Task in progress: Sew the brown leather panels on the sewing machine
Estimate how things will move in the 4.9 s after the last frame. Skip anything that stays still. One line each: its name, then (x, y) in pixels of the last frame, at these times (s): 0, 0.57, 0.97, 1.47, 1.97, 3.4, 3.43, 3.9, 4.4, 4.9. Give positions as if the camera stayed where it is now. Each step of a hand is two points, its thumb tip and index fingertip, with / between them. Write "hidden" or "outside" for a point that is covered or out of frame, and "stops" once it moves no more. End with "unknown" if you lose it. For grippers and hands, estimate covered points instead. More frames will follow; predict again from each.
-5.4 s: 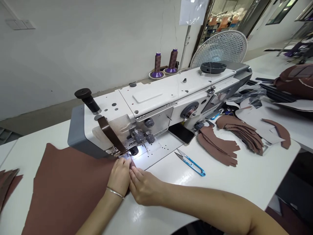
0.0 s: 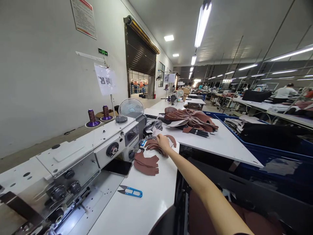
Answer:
curved leather strip with gray backing: (156, 133) outside outside outside outside outside outside outside outside outside
right hand: (155, 138)/(157, 137) outside outside outside outside outside outside outside outside outside

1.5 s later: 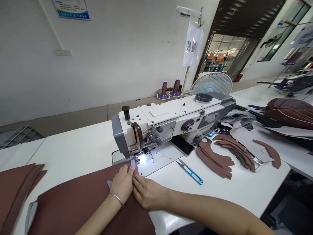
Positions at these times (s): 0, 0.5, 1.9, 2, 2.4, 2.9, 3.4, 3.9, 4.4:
large brown leather panel: (83, 201) (100, 190) (106, 183) (106, 182) (106, 178) (106, 172) (105, 170) (104, 166) (105, 163)
curved leather strip with gray backing: (125, 176) (130, 172) (135, 167) (135, 167) (135, 168) (136, 166) (136, 163) (137, 163) (136, 166)
left hand: (129, 175)/(133, 167) (133, 174)/(137, 166) (135, 171)/(138, 166) (135, 171)/(138, 166) (131, 169)/(136, 168) (133, 167)/(136, 165) (133, 165)/(135, 164) (136, 165)/(137, 165) (132, 164)/(135, 163)
right hand: (135, 195)/(132, 186) (140, 190)/(136, 182) (141, 184)/(141, 184) (141, 184)/(141, 184) (141, 183)/(142, 184) (141, 181)/(139, 181) (140, 180)/(138, 178) (139, 177)/(136, 171) (139, 183)/(137, 177)

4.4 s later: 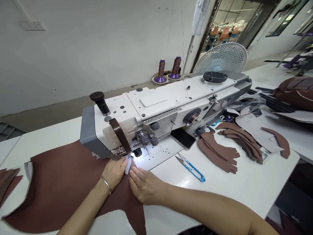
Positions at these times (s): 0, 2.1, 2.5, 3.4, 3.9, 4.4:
large brown leather panel: (71, 183) (63, 169) (53, 178) (77, 128) (86, 110) hidden
left hand: (123, 163)/(128, 161) (124, 153)/(129, 152) (120, 161)/(125, 156) unknown
right hand: (132, 186)/(129, 179) (126, 182)/(120, 175) (126, 184)/(119, 175) (124, 191)/(113, 187) (124, 193)/(109, 192) (126, 192)/(107, 197)

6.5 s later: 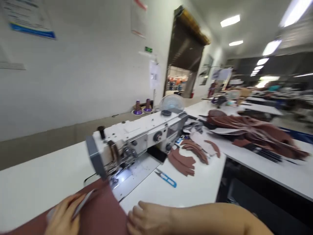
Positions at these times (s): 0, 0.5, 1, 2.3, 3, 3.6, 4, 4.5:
large brown leather panel: (88, 215) outside (64, 225) (69, 227) (72, 217) (75, 207) (73, 209) (74, 205)
curved leather strip with gray backing: hidden (90, 203) (105, 199) (106, 200) (112, 193) (108, 189) (111, 187) (113, 185)
right hand: outside/(131, 226) (105, 210)/(103, 205) (120, 211)/(115, 207) (120, 209)/(120, 210) unknown

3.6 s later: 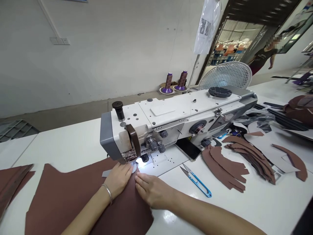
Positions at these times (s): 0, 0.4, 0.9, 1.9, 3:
large brown leather panel: (83, 199) (82, 198) (81, 196) (76, 186) (76, 171)
curved leather strip with gray backing: (128, 168) (131, 166) (133, 166) (133, 166) (135, 169)
right hand: (139, 191)/(135, 184) (140, 188)/(135, 181) (138, 191)/(135, 184) (137, 196)/(133, 188) (129, 192)/(125, 182)

